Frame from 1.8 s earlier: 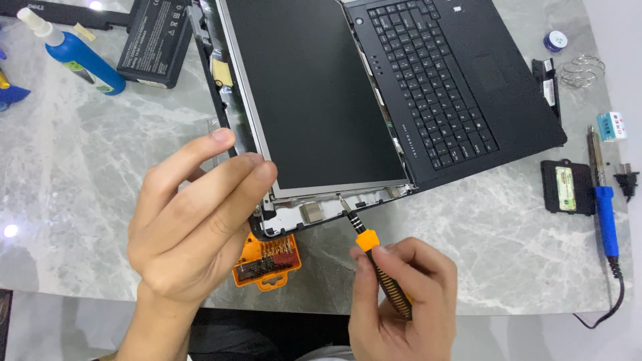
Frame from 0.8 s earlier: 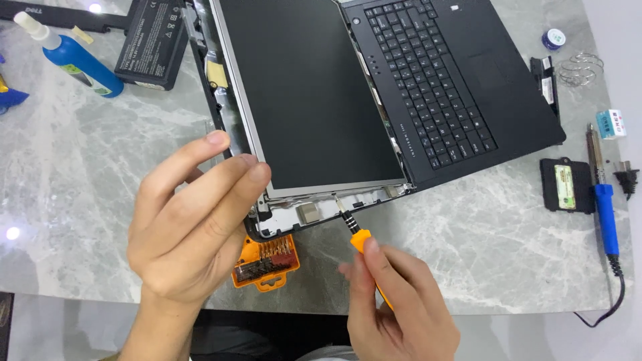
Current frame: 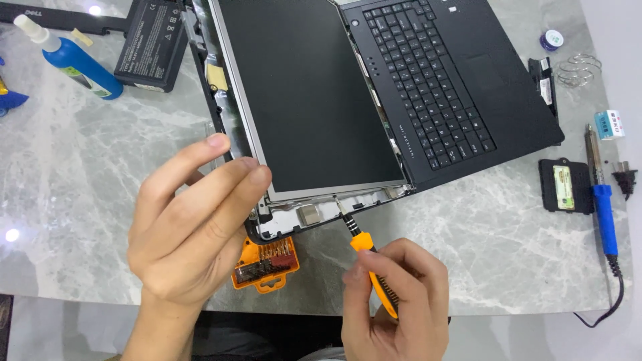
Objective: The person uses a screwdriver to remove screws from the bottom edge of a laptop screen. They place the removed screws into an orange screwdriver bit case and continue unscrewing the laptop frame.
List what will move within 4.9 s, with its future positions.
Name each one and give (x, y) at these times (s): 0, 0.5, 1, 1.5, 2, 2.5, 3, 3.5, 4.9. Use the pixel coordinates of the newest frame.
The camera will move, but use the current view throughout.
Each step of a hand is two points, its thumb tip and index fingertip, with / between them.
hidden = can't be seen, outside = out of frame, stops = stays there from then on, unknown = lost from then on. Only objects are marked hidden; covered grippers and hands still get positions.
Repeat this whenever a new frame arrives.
right hand: (359, 264)/(363, 251) (393, 264)/(382, 229) (354, 258)/(352, 253) (364, 272)/(378, 254) (355, 307)/(363, 253) (365, 276)/(359, 255) (366, 271)/(379, 252) (392, 286)/(385, 239) (395, 281)/(378, 251)

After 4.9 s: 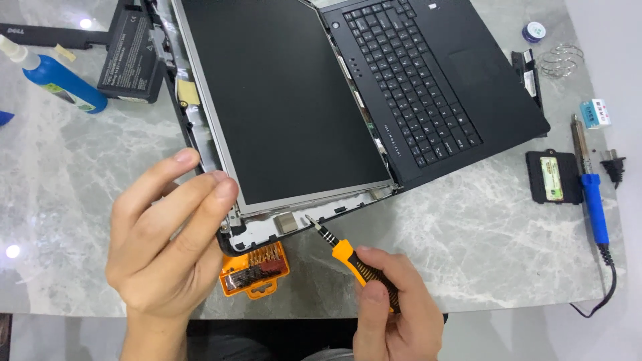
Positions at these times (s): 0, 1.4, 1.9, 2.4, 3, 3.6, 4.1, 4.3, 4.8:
black laptop with exposed screen: (336, 102) (365, 95) (360, 94) (364, 95) (366, 96) (363, 97) (363, 98) (365, 98) (371, 101)
left hand: (206, 185)/(229, 186) (319, 234)/(312, 207) (273, 202)/(322, 200) (307, 186)/(309, 220) (300, 185)/(302, 230) (299, 192)/(299, 238) (287, 192)/(296, 235) (298, 191)/(300, 225) (294, 194)/(305, 235)
right hand: (374, 284)/(359, 253) (432, 249)/(422, 229) (423, 251)/(415, 231) (423, 255)/(420, 231) (420, 253)/(414, 230) (417, 252)/(411, 229) (407, 253)/(405, 236) (407, 248)/(416, 231) (405, 254)/(404, 229)

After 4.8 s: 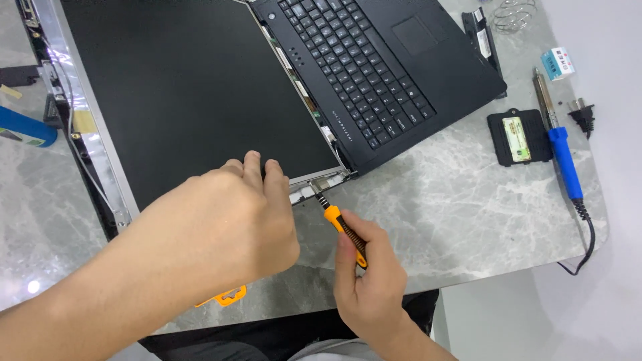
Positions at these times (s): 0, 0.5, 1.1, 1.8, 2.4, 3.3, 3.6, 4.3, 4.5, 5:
left hand: (213, 197)/(229, 238) (217, 196)/(237, 204) (223, 194)/(248, 187) (208, 200)/(226, 235) (208, 200)/(221, 244) (214, 199)/(228, 235) (212, 199)/(223, 240) (212, 200)/(224, 238) (214, 197)/(226, 234) (210, 198)/(224, 241)
right hand: (345, 240)/(344, 215) (349, 253)/(347, 210) (352, 243)/(343, 213) (343, 234)/(337, 217) (349, 244)/(340, 213) (338, 231)/(336, 223) (342, 255)/(352, 208) (348, 236)/(342, 214) (339, 229)/(333, 219) (339, 227)/(340, 211)

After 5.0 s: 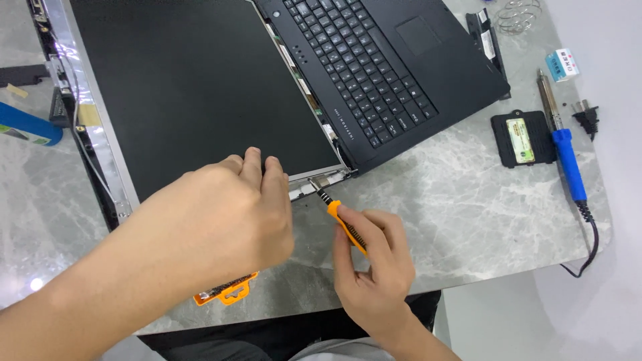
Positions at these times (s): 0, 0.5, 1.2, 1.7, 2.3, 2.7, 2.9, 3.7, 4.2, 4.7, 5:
right hand: (341, 225)/(342, 209) (336, 227)/(334, 217) (330, 229)/(338, 208) (343, 228)/(342, 212) (358, 228)/(359, 209) (363, 220)/(364, 203) (365, 216)/(360, 198) (312, 184)/(309, 186) (309, 185)/(303, 189) (308, 186)/(303, 189) (360, 209)/(371, 190)

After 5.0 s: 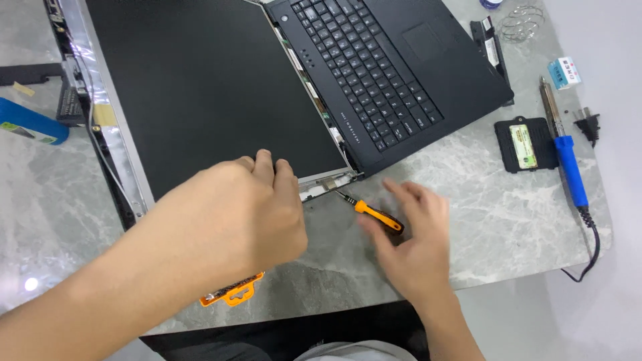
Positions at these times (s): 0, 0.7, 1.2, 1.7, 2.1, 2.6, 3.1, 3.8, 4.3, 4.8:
left hand: (225, 195)/(238, 242) (234, 189)/(245, 223) (230, 188)/(241, 233) (230, 192)/(240, 235) (228, 193)/(239, 236) (233, 190)/(239, 235) (229, 191)/(238, 237) (229, 188)/(240, 233) (241, 185)/(254, 214) (241, 188)/(257, 220)
right hand: (367, 211)/(378, 193) (367, 218)/(367, 204) (364, 215)/(363, 203) (354, 239)/(360, 206) (348, 234)/(352, 206) (346, 229)/(349, 202) (349, 219)/(339, 208) (389, 218)/(386, 210) (383, 207)/(379, 193) (379, 206)/(375, 192)

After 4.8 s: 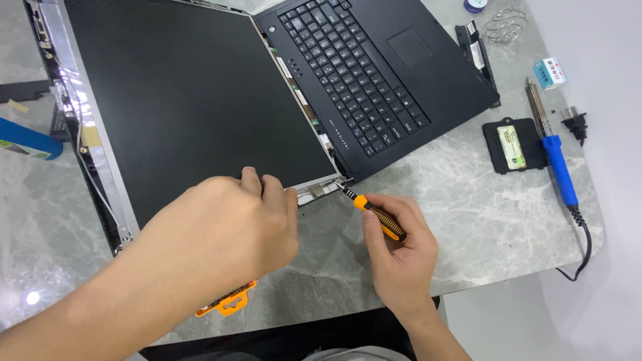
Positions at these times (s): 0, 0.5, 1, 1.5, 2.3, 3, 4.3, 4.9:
left hand: (230, 201)/(246, 232) (236, 211)/(284, 204) (235, 208)/(300, 199) (237, 204)/(299, 200) (234, 201)/(280, 203) (233, 199)/(257, 226) (245, 213)/(282, 214) (243, 206)/(266, 217)
right hand: (369, 213)/(365, 200) (367, 216)/(364, 202) (365, 221)/(363, 204) (370, 220)/(357, 213) (364, 224)/(358, 208) (362, 223)/(360, 201) (353, 214)/(349, 209) (365, 213)/(361, 237)

